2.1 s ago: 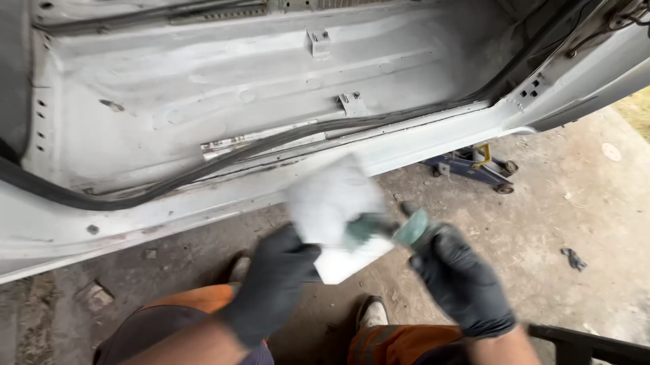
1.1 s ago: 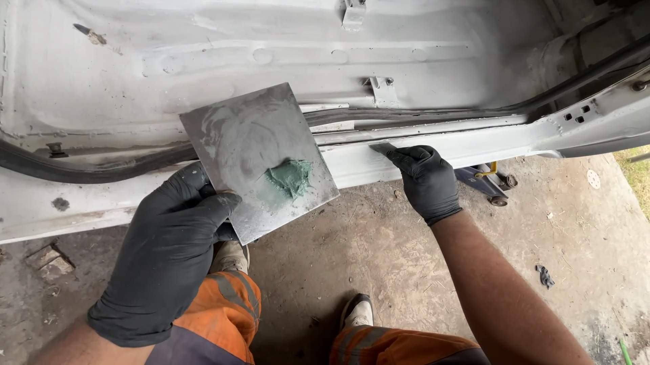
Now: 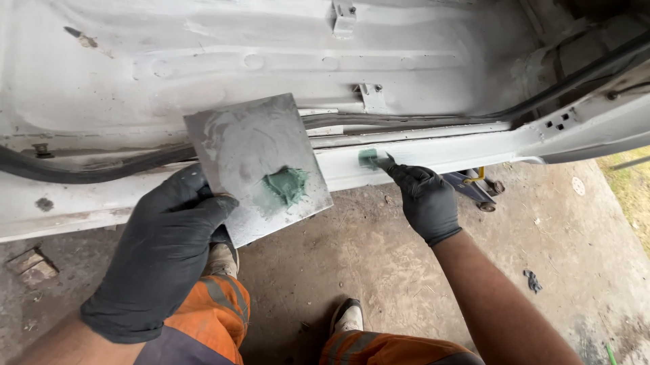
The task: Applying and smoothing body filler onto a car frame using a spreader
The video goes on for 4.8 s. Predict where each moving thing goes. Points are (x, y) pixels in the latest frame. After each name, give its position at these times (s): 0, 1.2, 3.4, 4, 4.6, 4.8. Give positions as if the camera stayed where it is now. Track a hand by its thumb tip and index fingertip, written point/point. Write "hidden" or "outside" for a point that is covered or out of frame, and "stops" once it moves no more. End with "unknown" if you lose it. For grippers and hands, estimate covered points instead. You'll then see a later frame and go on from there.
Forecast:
square metal mixing board with green filler: (260, 167) (272, 176) (271, 182) (250, 182) stops
small metal spreader: (387, 163) (381, 169) (397, 153) (395, 146) (386, 136) (407, 109)
left hand: (234, 201)/(247, 188) (244, 204)/(246, 212) (237, 213)/(229, 226) (218, 217)/(230, 215) (221, 212)/(236, 206) (219, 216)/(239, 207)
right hand: (408, 179)/(385, 161) (399, 183)/(374, 168) (395, 159)/(411, 161) (399, 123)/(405, 130) (392, 95)/(395, 97) (410, 94)/(415, 94)

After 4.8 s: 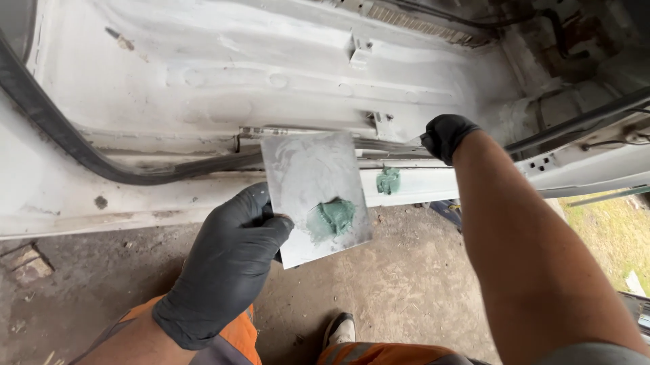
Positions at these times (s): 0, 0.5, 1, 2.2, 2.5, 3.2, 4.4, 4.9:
square metal mixing board with green filler: (317, 198) (313, 200) (324, 202) (326, 206) stops
small metal spreader: (418, 140) (439, 161) (421, 179) (398, 166) (402, 169) (414, 178) (412, 173) (407, 195)
left hand: (285, 224)/(302, 217) (280, 226)/(290, 227) (294, 224)/(293, 235) (298, 226)/(309, 221) (299, 227)/(302, 231) (298, 227)/(310, 212) (296, 227)/(297, 222) (298, 227)/(296, 222)
right hand: (422, 127)/(427, 127) (445, 171)/(446, 162) (430, 188)/(432, 182) (405, 160)/(400, 158) (409, 163)/(407, 162) (422, 177)/(421, 176) (424, 176)/(420, 175) (426, 202)/(406, 190)

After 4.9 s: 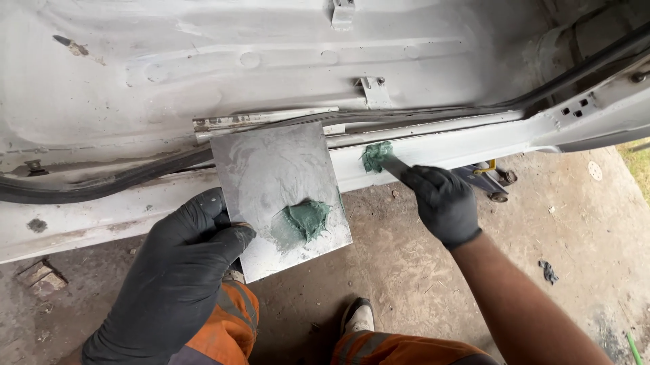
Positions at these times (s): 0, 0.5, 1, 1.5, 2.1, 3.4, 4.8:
small metal spreader: (398, 168) (388, 166) (387, 168) (396, 166) (395, 162) (409, 160) (394, 164)
left hand: (246, 228)/(245, 222) (246, 228)/(247, 230) (244, 230)/(252, 228) (245, 229)/(256, 216) (243, 228)/(251, 222) (242, 227)/(255, 215) (246, 226)/(258, 211)
right hand: (424, 174)/(395, 163) (413, 186)/(389, 170) (412, 186)/(389, 175) (413, 182)/(413, 174) (411, 182)/(399, 171) (437, 173)/(412, 158) (416, 180)/(395, 164)

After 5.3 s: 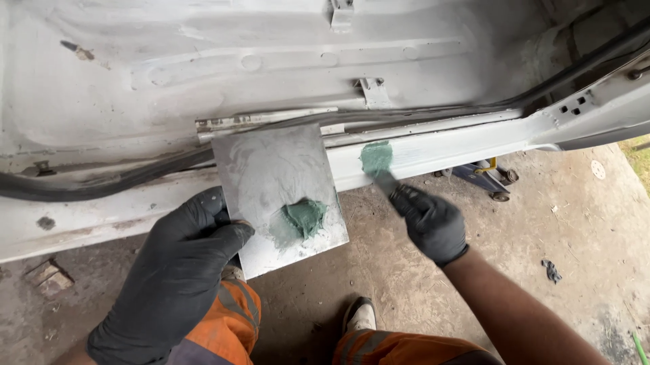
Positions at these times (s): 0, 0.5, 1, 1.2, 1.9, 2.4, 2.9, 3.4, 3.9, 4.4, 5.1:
square metal mixing board with green filler: (280, 200) (280, 201) (280, 200) (277, 199) (282, 199) (279, 201) (280, 197) (282, 197) (282, 196) (281, 194) (308, 201)
small metal spreader: (389, 186) (378, 184) (379, 181) (394, 175) (411, 184) (405, 174) (398, 170) (399, 168) (401, 172) (404, 172) (408, 196)
left hand: (246, 225)/(253, 219) (245, 227)/(247, 225) (246, 227)/(255, 222) (243, 227)/(258, 206) (248, 226)/(256, 219) (246, 228)/(256, 223) (248, 226)/(260, 214) (250, 226)/(262, 201) (250, 226)/(262, 205) (249, 226)/(261, 201) (276, 224)/(276, 227)
right hand: (405, 202)/(402, 192) (401, 202)/(384, 190) (399, 205)/(378, 196) (408, 197)/(405, 188) (431, 192)/(427, 186) (417, 173)/(417, 171) (412, 168)/(412, 163) (411, 161)/(411, 167) (412, 179)/(419, 180) (412, 178)/(420, 179) (425, 194)/(436, 190)

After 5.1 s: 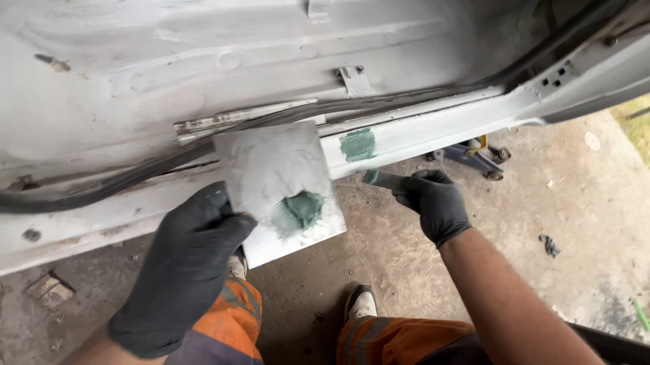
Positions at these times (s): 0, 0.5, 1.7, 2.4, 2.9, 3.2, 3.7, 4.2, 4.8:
square metal mixing board with green filler: (280, 193) (240, 200) (225, 201) (234, 198) (247, 197) (249, 198) (248, 198) (247, 194) (250, 192)
small metal spreader: (390, 181) (370, 169) (388, 147) (371, 156) (380, 156) (370, 158) (380, 153) (391, 160) (391, 161)
left hand: (250, 216)/(250, 220) (211, 231)/(199, 242) (193, 232)/(194, 239) (205, 229)/(186, 246) (216, 226)/(234, 213) (217, 226)/(234, 215) (215, 226)/(227, 220) (216, 222)/(229, 204) (220, 223)/(233, 197)
right hand: (406, 178)/(417, 174) (382, 169)/(381, 156) (395, 137)/(402, 134) (376, 149)/(376, 146) (386, 151)/(385, 150) (375, 153)/(375, 150) (388, 147)/(393, 147) (406, 164)/(414, 163) (410, 164)/(418, 166)

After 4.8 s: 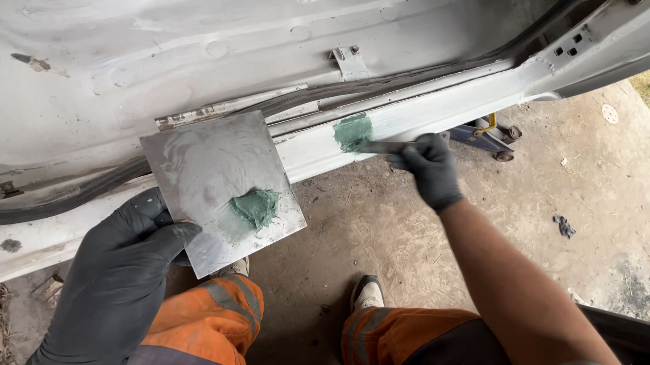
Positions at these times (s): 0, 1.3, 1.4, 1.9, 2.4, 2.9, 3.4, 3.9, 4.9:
square metal mixing board with green filler: (223, 192) (226, 191) (228, 190) (232, 192) (247, 196) (235, 199) (231, 202) (215, 200) (179, 191)
small metal spreader: (386, 147) (411, 138) (399, 143) (420, 142) (391, 139) (393, 131) (406, 134) (405, 128) (356, 146)
left hand: (191, 228)/(205, 198) (195, 225)/(205, 197) (196, 225)/(207, 197) (200, 224)/(212, 196) (215, 226)/(225, 205) (202, 229)/(209, 229) (197, 233)/(193, 242) (185, 235)/(175, 249) (152, 232)/(149, 241)
right hand: (406, 150)/(415, 152) (423, 145)/(434, 143) (415, 147)/(427, 147) (432, 143)/(440, 144) (404, 134)/(409, 132) (408, 126)/(412, 123) (424, 133)/(432, 130) (420, 120)/(408, 106) (368, 150)/(366, 152)

